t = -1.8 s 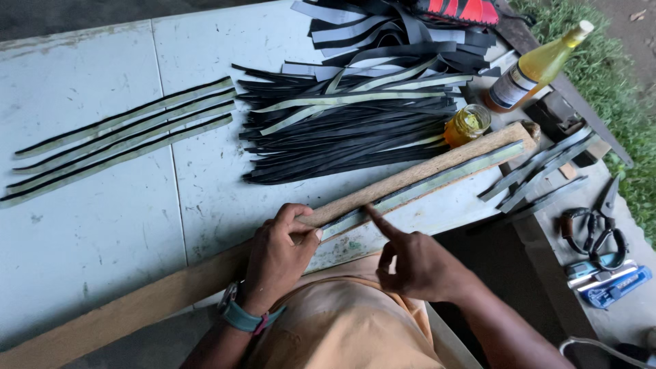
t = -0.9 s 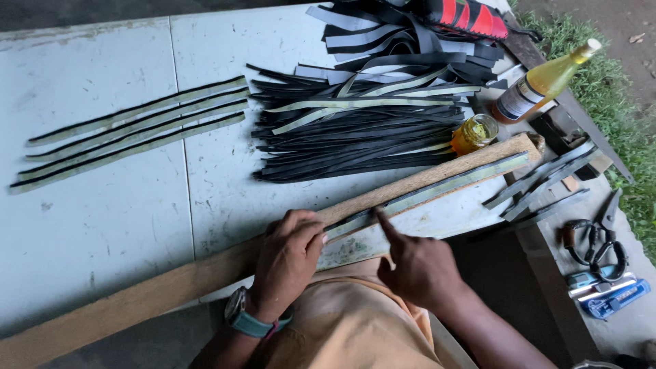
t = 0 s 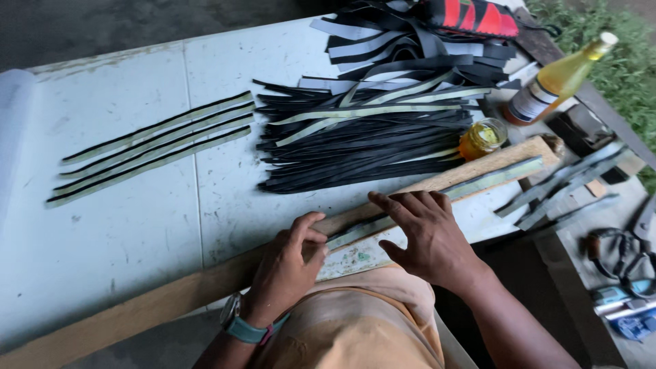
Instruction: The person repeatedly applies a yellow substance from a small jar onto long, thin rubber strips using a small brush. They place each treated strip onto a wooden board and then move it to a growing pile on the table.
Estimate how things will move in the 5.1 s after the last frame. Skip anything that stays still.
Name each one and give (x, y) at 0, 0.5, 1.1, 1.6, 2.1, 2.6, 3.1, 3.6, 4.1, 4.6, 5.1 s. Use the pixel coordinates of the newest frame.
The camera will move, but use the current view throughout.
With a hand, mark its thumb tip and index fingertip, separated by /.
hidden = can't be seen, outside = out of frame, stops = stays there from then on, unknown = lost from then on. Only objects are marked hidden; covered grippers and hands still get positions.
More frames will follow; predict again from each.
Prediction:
pale green strip with black edge: (443, 195) (433, 199) (284, 142) (201, 155) (178, 161) (166, 168) stops
pale green strip with black edge: (364, 111) (364, 111) (364, 111) (364, 111) (364, 111) (364, 111) (364, 111) (361, 110) (360, 136) (421, 181) (418, 194)
left hand: (325, 250)/(319, 215) (317, 235)/(303, 212) (156, 165)/(140, 150) (82, 189)/(64, 179) (46, 195)/(45, 187) (33, 205)/(33, 196) (39, 188)/(36, 180) (347, 136)/(342, 95) (346, 125)/(359, 112) (340, 211)/(339, 209) (331, 223)/(320, 222)
right hand: (381, 244)/(372, 191) (382, 234)/(352, 182) (332, 137)/(309, 105) (296, 119)/(281, 101) (321, 126)/(304, 89) (358, 123)/(344, 90) (373, 113)/(363, 78) (381, 112)/(370, 53) (464, 161)/(459, 117) (568, 130)/(574, 101) (534, 150)/(559, 119)

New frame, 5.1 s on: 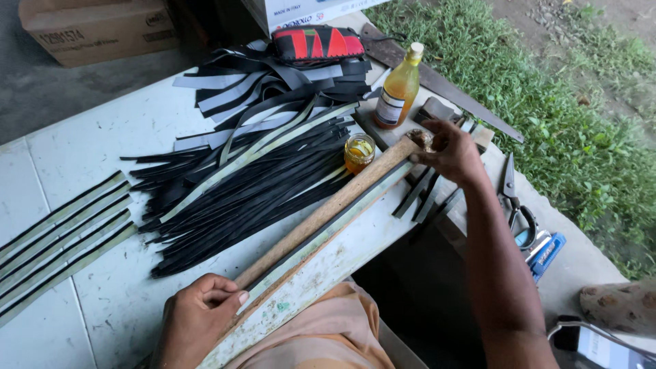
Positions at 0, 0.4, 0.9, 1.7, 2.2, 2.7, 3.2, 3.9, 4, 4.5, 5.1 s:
pale green strip with black edge: (328, 230) (324, 238) (324, 238) (326, 229) (327, 231) (328, 230) (321, 235) (317, 233) (319, 233) (320, 233) (314, 237)
left hand: (243, 294)/(232, 296) (247, 301)/(236, 294) (246, 303)/(237, 288) (236, 302)/(228, 289) (234, 304)/(227, 290) (236, 304)/(229, 291) (231, 306)/(225, 289) (224, 303)/(216, 287) (223, 305)/(215, 287) stops
right hand: (415, 159)/(426, 127) (383, 174)/(379, 139) (350, 181)/(356, 154) (425, 194)/(416, 154) (413, 211)/(398, 163) (377, 245)/(357, 203) (359, 177)/(358, 146) (383, 249)/(350, 180) (365, 282)/(339, 207) (333, 307)/(307, 246) (361, 168)/(360, 152)

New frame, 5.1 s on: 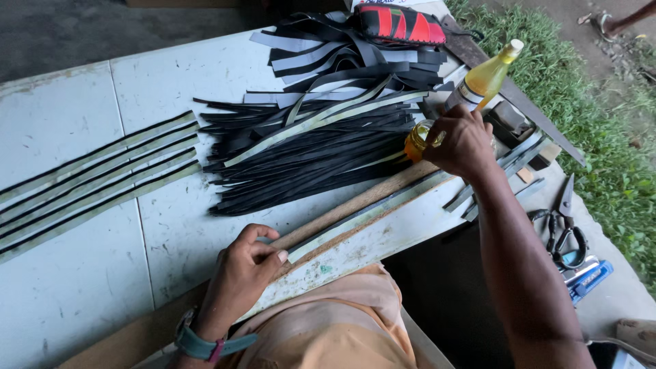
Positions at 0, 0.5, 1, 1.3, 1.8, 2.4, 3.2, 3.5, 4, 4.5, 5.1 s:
left hand: (284, 252)/(274, 236) (285, 258)/(271, 232) (287, 261)/(275, 237) (281, 253)/(277, 234) (285, 256)/(277, 232) (287, 259)/(273, 235) (264, 253)/(255, 239) (289, 264)/(273, 249) (282, 265)/(278, 256) (284, 264)/(281, 252) (283, 263)/(273, 255)
right hand: (428, 154)/(430, 138) (378, 292)/(368, 212) (346, 310)/(326, 247) (433, 164)/(430, 125) (413, 159)/(422, 138) (391, 287)/(372, 206) (312, 318)/(289, 249) (333, 294)/(319, 234) (404, 240)/(394, 193) (457, 202)/(452, 167) (491, 185)/(503, 151)

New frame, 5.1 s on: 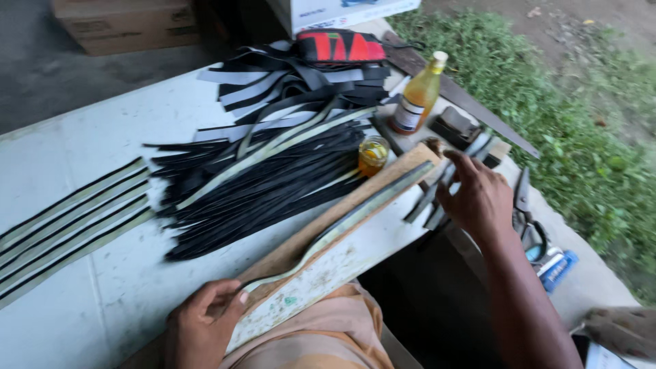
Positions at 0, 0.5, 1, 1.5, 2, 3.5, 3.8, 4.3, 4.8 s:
pale green strip with black edge: (338, 228) (311, 227) (128, 250) (31, 286) (21, 293) (1, 298) outside (1, 297) outside
left hand: (245, 293)/(235, 286) (200, 272)/(191, 251) (9, 306)/outside outside outside outside outside outside outside
right hand: (439, 186)/(444, 152) (284, 241)/(234, 191) (228, 203)/(183, 176) (202, 199)/(169, 164) (161, 244)/(132, 191) (145, 221)/(142, 165) (137, 211)/(136, 166) (116, 211)/(138, 173) (110, 203)/(132, 170)

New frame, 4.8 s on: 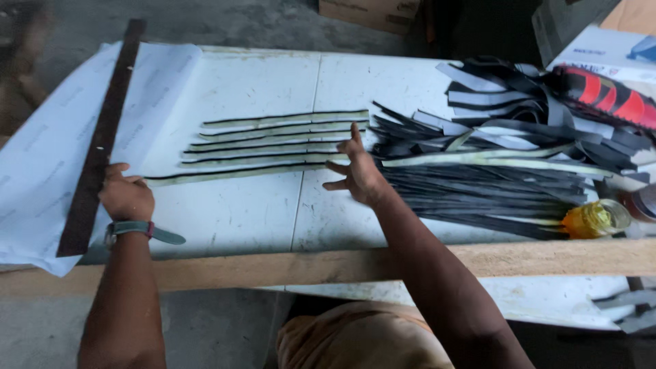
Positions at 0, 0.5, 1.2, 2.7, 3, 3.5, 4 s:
pale green strip with black edge: (238, 172) (256, 176) (251, 187) stops
pale green strip with black edge: (496, 160) (496, 160) (496, 160) (515, 179) (517, 182) (474, 173) (470, 162)
left hand: (138, 180)/(126, 168) (161, 178)/(140, 167) (313, 204)/(312, 198) (446, 172)/(448, 168) (472, 167)/(464, 165) (508, 134)/(512, 110) (463, 90)/(471, 85)
right hand: (342, 146)/(357, 128) (355, 149)/(372, 135) (372, 145)/(370, 139) (599, 237)/outside (565, 227)/(618, 187) (494, 200)/(551, 152) (546, 270)/(569, 220)

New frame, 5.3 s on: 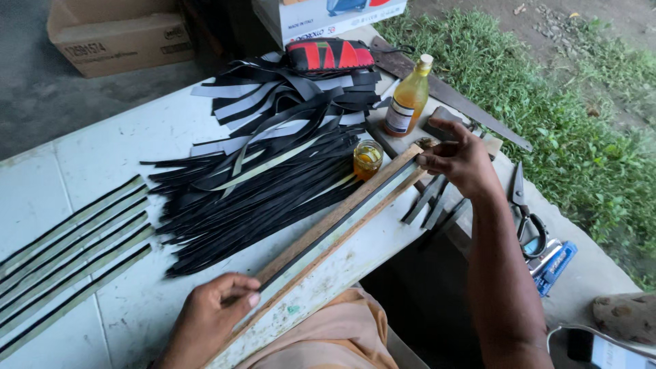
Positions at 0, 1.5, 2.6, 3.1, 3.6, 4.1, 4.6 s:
pale green strip with black edge: (340, 224) (337, 234) (335, 236) (337, 236) (335, 238) (330, 232) (326, 236)
left hand: (258, 296)/(257, 288) (253, 301)/(244, 285) (241, 306)/(234, 290) (244, 307)/(237, 288) (242, 303)/(238, 285) (242, 303)/(234, 281) (232, 302)/(223, 281)
right hand: (420, 158)/(430, 123) (400, 182)/(385, 158) (416, 220)/(403, 172) (365, 280)/(342, 223) (374, 178)/(372, 145) (367, 178)/(368, 152) (376, 286)/(342, 224)

